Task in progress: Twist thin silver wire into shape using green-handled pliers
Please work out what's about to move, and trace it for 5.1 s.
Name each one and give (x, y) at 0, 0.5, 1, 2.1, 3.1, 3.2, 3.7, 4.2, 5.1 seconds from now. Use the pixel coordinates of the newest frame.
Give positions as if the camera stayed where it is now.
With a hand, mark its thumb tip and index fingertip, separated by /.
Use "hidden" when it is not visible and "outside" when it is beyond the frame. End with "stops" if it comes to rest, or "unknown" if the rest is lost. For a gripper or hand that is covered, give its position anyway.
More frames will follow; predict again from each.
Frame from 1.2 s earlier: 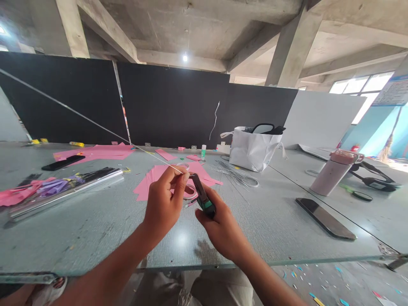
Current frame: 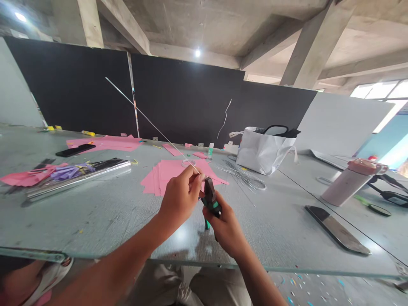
green-handled pliers: (211, 202) (210, 199) (207, 195) (215, 192) (208, 205) (209, 204) (210, 203) (211, 212) (209, 203)
thin silver wire: (153, 126) (142, 113) (145, 123) (159, 142) (152, 135) (158, 139) (155, 140) (152, 139) (141, 140)
left hand: (204, 175)/(203, 181) (202, 179)/(203, 180) (202, 175)/(201, 180) (202, 174)/(200, 185) (202, 177)/(202, 186) (203, 176)/(202, 185) (204, 180)/(202, 188) (199, 179)/(198, 187) (208, 183)/(204, 191)
right hand: (205, 208)/(200, 187) (204, 209)/(199, 187) (199, 201)/(198, 186) (216, 198)/(208, 173) (201, 215)/(197, 203) (199, 211)/(198, 203) (201, 208)/(201, 199) (203, 216)/(202, 192) (199, 207)/(198, 194)

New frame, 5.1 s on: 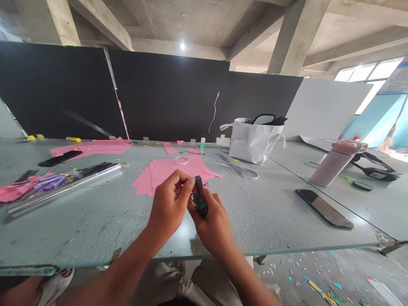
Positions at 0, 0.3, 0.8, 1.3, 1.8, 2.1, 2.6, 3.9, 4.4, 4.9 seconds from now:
green-handled pliers: (200, 199) (199, 196) (199, 172) (195, 185) (192, 185) (191, 179) (191, 168) (191, 184) (192, 173) (198, 173)
thin silver wire: (121, 143) (124, 144) (181, 129) (165, 150) (165, 177) (169, 156) (164, 142) (164, 173) (164, 155) (166, 142)
left hand: (196, 180)/(193, 188) (195, 175)/(193, 184) (155, 157)/(156, 152) (181, 160)/(181, 159) (179, 159)/(180, 160) (180, 156)/(181, 159) (182, 153)/(180, 160) (178, 162)/(177, 162) (182, 157)/(180, 159) (163, 148)/(167, 151)
right hand: (191, 204)/(189, 191) (190, 202)/(188, 190) (192, 169)/(190, 161) (187, 185)/(184, 176) (185, 185)/(181, 177) (186, 182)/(182, 174) (190, 176)/(187, 166) (184, 187)/(181, 179) (190, 180)/(185, 172) (194, 176)/(191, 169)

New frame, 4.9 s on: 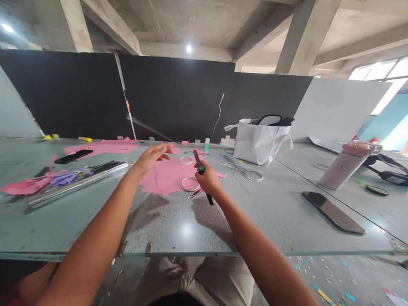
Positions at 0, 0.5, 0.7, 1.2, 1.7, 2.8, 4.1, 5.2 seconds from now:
green-handled pliers: (202, 172) (197, 182) (194, 185) (195, 182) (194, 170) (197, 186) (201, 172) (196, 186)
thin silver wire: (171, 141) (173, 166) (169, 171) (169, 166) (174, 155) (169, 171) (168, 148) (168, 170)
left hand: (168, 147)/(172, 150) (183, 163)/(181, 156) (181, 162)/(181, 161) (182, 160)/(182, 161) (186, 155)/(183, 159) (182, 164)/(181, 163) (167, 148)/(167, 152) (180, 164)/(180, 164)
right hand: (198, 175)/(194, 168) (190, 184)/(187, 175) (188, 187)/(184, 179) (188, 184)/(186, 177) (192, 178)/(189, 169) (190, 187)/(186, 180) (198, 175)/(195, 168) (189, 188)/(186, 181)

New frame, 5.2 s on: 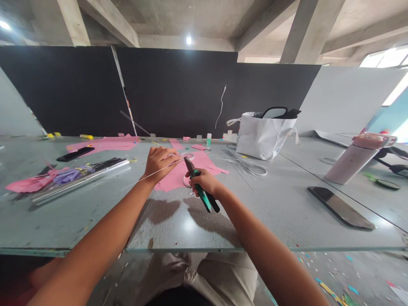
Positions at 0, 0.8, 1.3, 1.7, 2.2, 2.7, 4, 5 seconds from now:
green-handled pliers: (198, 182) (196, 167) (210, 169) (202, 178) (198, 182) (196, 168) (198, 183) (197, 166)
thin silver wire: (168, 166) (175, 152) (192, 132) (178, 156) (170, 164) (174, 152) (170, 156) (173, 150)
left hand: (180, 159)/(180, 160) (183, 153)/(181, 156) (157, 139)/(159, 142) (173, 156)/(172, 148) (180, 159)/(179, 159) (183, 155)/(180, 157) (180, 160)/(180, 159) (183, 153)/(180, 156)
right hand: (190, 184)/(187, 177) (196, 176)/(191, 168) (203, 169)/(202, 162) (195, 177)/(192, 170) (190, 183)/(187, 176) (196, 176)/(192, 168) (191, 184)/(188, 177) (197, 175)/(192, 165)

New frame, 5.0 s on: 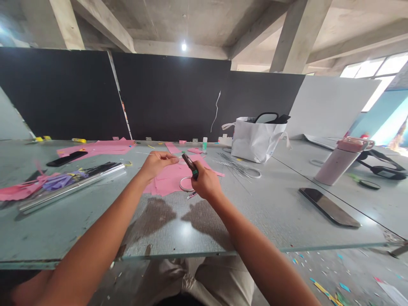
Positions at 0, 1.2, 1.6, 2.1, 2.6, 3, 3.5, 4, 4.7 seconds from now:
green-handled pliers: (194, 170) (198, 186) (197, 181) (194, 170) (207, 179) (196, 187) (196, 186) (193, 171) (207, 179)
thin silver wire: (171, 155) (166, 168) (168, 161) (172, 158) (184, 152) (165, 172) (167, 170) (172, 159) (179, 154)
left hand: (180, 158)/(177, 160) (177, 164)/(175, 163) (179, 161)/(178, 164) (179, 160)/(177, 162) (163, 156)/(159, 146) (177, 164)/(177, 164) (177, 163)/(177, 165) (180, 160)/(176, 161) (180, 164)/(177, 160)
right hand: (195, 179)/(190, 169) (190, 187)/(186, 180) (192, 185)/(188, 178) (196, 179)/(191, 170) (199, 176)/(197, 169) (188, 188)/(185, 181) (189, 188)/(186, 180) (195, 179)/(189, 170) (199, 178)/(197, 171)

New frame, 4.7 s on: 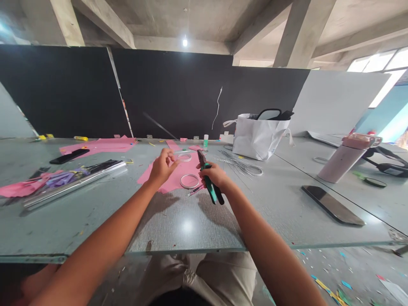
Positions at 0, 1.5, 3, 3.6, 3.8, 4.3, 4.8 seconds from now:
green-handled pliers: (208, 176) (200, 169) (198, 168) (213, 171) (207, 175) (200, 179) (197, 169)
thin silver wire: (180, 151) (178, 154) (178, 155) (191, 142) (180, 153) (168, 162) (176, 157)
left hand: (181, 161)/(177, 157) (176, 155)/(172, 160) (182, 158)/(179, 160) (188, 169)/(183, 177) (180, 161)/(178, 155) (176, 158)/(176, 160) (180, 162)/(176, 165)
right hand: (200, 175)/(197, 167) (200, 174)/(195, 166) (199, 175)/(194, 166) (206, 171)/(204, 165) (200, 175)/(198, 168) (193, 181)/(190, 174) (199, 177)/(192, 168)

